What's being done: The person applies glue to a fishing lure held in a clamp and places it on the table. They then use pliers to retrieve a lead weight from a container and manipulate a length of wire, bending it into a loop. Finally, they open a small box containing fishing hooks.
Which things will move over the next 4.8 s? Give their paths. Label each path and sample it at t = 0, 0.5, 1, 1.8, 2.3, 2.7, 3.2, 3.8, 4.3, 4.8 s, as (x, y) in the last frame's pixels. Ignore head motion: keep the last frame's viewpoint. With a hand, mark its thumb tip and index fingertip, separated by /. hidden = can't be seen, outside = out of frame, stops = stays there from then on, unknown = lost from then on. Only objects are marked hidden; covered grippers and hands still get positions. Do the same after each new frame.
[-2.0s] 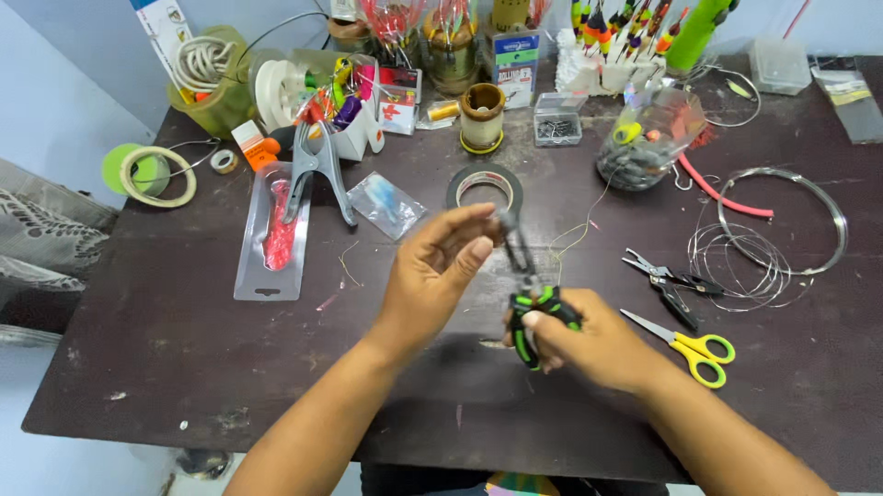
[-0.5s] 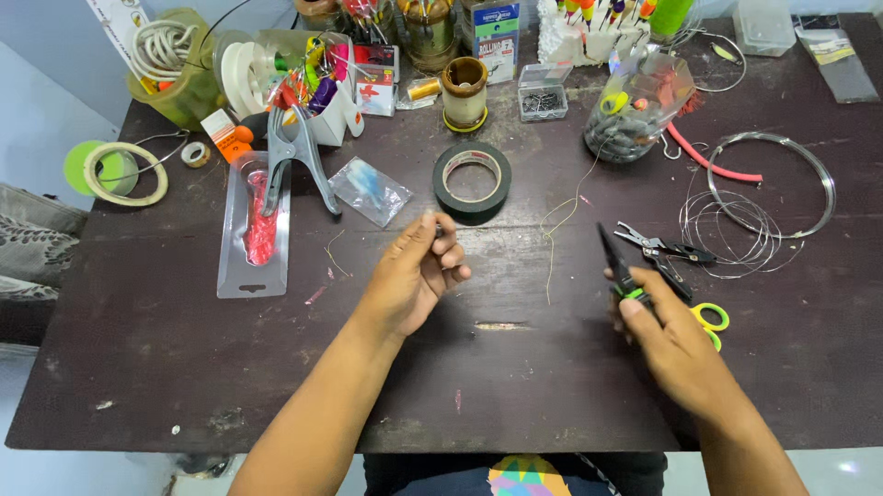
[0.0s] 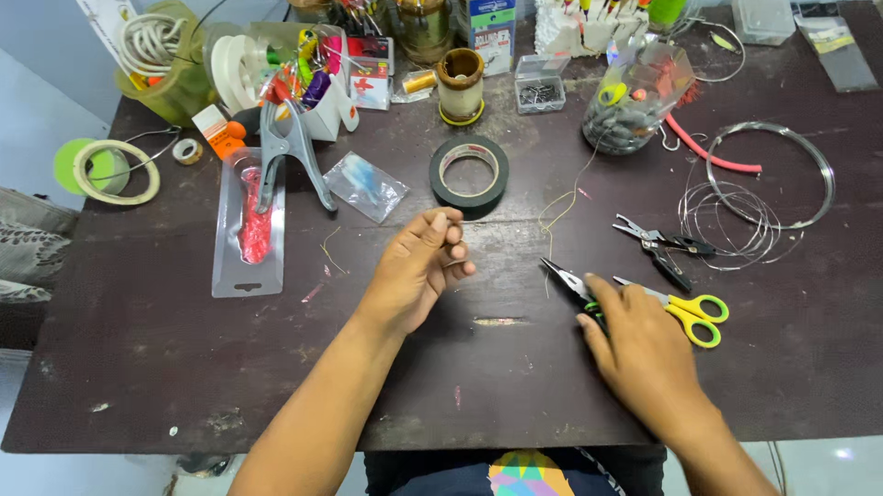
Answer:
green and black long-nose pliers: (582, 293) (593, 277) (616, 308) stops
large tied coil of silver wire: (770, 175) (770, 175) (770, 175) (767, 178) (781, 176) (785, 169) (736, 173) (768, 179) (740, 187) (759, 146)
loose length of thin wire: (730, 225) (730, 225) (730, 225) (746, 192) (757, 205) (756, 191) (698, 187) (724, 196) (695, 214) (683, 204)
left hand: (442, 217)/(459, 219) (433, 214)/(452, 229) (436, 215)/(448, 223) (441, 216)/(452, 225) (444, 217)/(457, 227) (465, 229)/(478, 232) (616, 181)/(605, 203) (673, 165)/(638, 201) (651, 188)/(648, 199) (615, 195)/(585, 204)
right hand: (583, 320)/(594, 277) (592, 313)/(600, 270) (727, 234)/(740, 211) (799, 161)/(801, 161) (809, 166)/(807, 140) (801, 145)/(781, 132) (700, 156)/(691, 141) (669, 219)/(663, 212) (748, 146)/(770, 124) (819, 84)/(832, 71)

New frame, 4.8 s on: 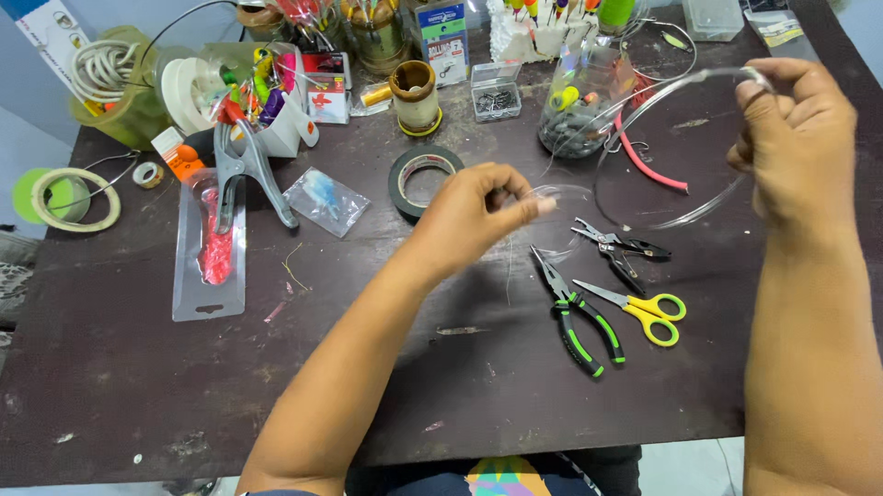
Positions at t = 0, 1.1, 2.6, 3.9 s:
large tied coil of silver wire: (682, 149) (777, 98) (755, 101) (653, 147)
loose length of thin wire: (566, 220) (566, 217) (551, 177) (540, 249)
left hand: (551, 202)/(526, 212) (524, 200)/(523, 209) (397, 325)/(396, 304) (517, 210)/(527, 207)
right hand: (745, 83)/(757, 70) (870, 77)/(833, 91) (851, 69)/(813, 91) (766, 99)/(738, 118)

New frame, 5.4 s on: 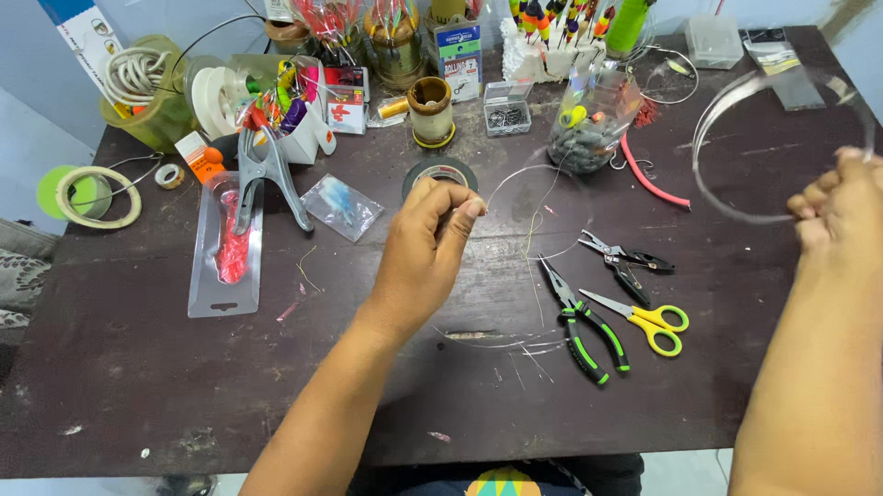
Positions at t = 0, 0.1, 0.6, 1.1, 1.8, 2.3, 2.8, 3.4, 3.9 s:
large tied coil of silver wire: (782, 146) (759, 175) (734, 209) (716, 208) stops
loose length of thin wire: (531, 248) (535, 247) (536, 247) (521, 238) (507, 237) (520, 224) (521, 248) (491, 230) (489, 242)
left hand: (474, 203)/(480, 216) (478, 205)/(482, 218) (477, 224)/(480, 234) (480, 226)/(482, 231) (473, 222)/(478, 228) (460, 215)/(466, 224) (477, 224)/(485, 232) (473, 223)/(482, 224) (471, 225)/(480, 220)
right hand: (845, 150)/(845, 160) (819, 166)/(833, 174) (800, 193)/(809, 186) (530, 223)/(530, 201) (587, 186)/(603, 146) (493, 288)/(477, 271) (496, 215)/(488, 200) (500, 220)/(489, 216) (503, 250)/(497, 238)

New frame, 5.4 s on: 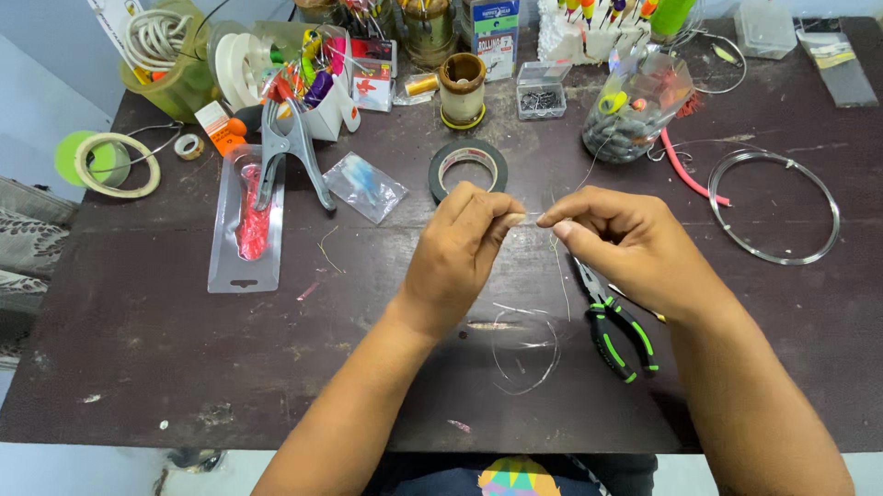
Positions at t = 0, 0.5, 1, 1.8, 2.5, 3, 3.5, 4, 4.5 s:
loose length of thin wire: (527, 310) (550, 322) (551, 325) (512, 299) (515, 297) (516, 320) (512, 320) (521, 302) (530, 316)
left hand: (518, 215)/(521, 213) (467, 262)/(460, 264) (515, 321)/(506, 312) (465, 243)/(467, 264) (446, 255)/(465, 268) (426, 242)/(454, 261) (423, 243)/(442, 272) (429, 247)/(463, 272) (517, 246)/(507, 303)
right hand: (560, 232)/(542, 227) (553, 273)/(538, 265) (567, 283)/(557, 279) (607, 343)/(596, 329) (631, 293)/(621, 284) (588, 299)/(589, 285) (569, 280)/(569, 282) (586, 232)/(585, 236) (580, 224)/(574, 231)

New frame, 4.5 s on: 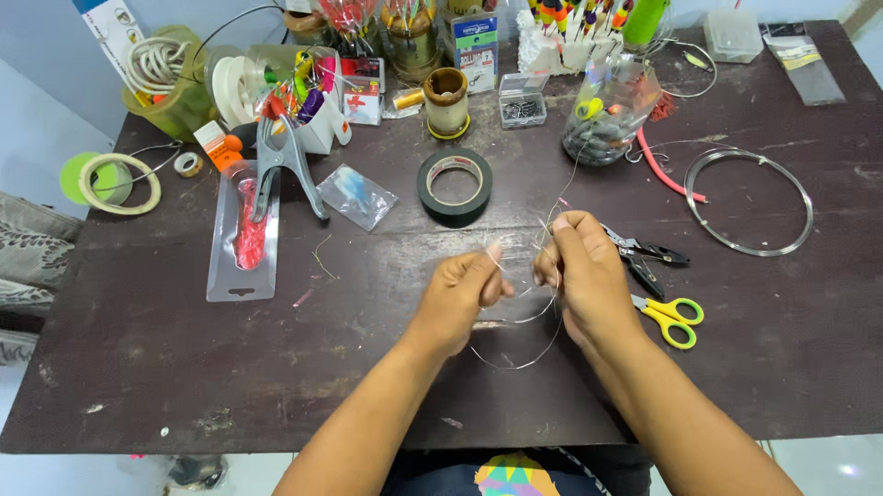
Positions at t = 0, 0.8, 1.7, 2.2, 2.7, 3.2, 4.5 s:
loose length of thin wire: (513, 310) (507, 314) (519, 315) (508, 323) (513, 302) (513, 287) (516, 284)
left hand: (498, 243)/(490, 297) (473, 246)/(462, 295) (460, 245)/(475, 295) (435, 251)/(490, 298) (458, 242)/(476, 264) (432, 243)/(453, 268) (416, 268)/(387, 292)
right hand: (558, 221)/(554, 228) (548, 249)/(541, 290) (569, 241)/(552, 284) (526, 259)/(532, 303) (533, 263)/(539, 291) (543, 262)/(538, 281) (538, 281)/(534, 303)

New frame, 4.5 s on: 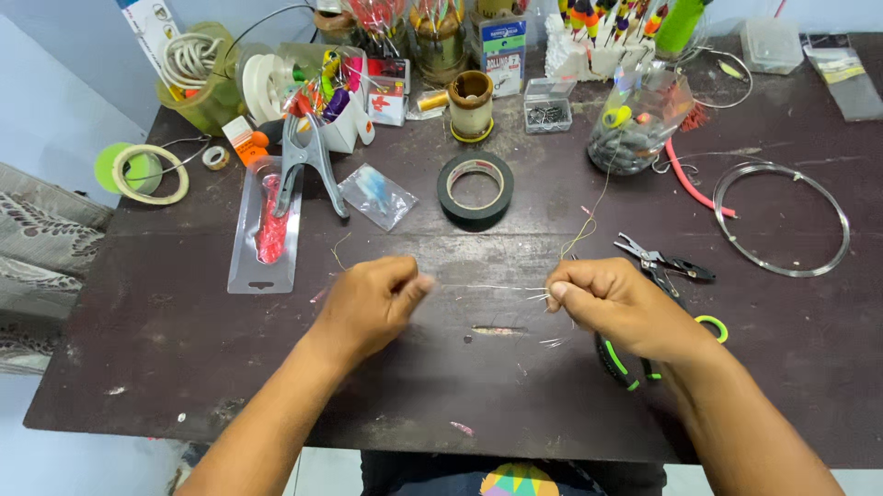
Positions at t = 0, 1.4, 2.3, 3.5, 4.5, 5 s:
loose length of thin wire: (531, 292) (524, 314) (521, 273) (508, 278) (554, 234) (557, 231)
small grey lead weight: hidden hidden hidden (477, 296) (468, 442) hidden
left hand: (430, 272)/(401, 295) (501, 321)/(507, 320) (508, 276)/(515, 315) (497, 258)/(503, 301) (388, 366)/(412, 406) (496, 462)/(513, 430)
right hand: (554, 291)/(548, 313) (551, 314)/(539, 328) (547, 262)/(533, 287) (515, 278)/(485, 288) (579, 202)/(576, 225) (580, 202)/(576, 225)

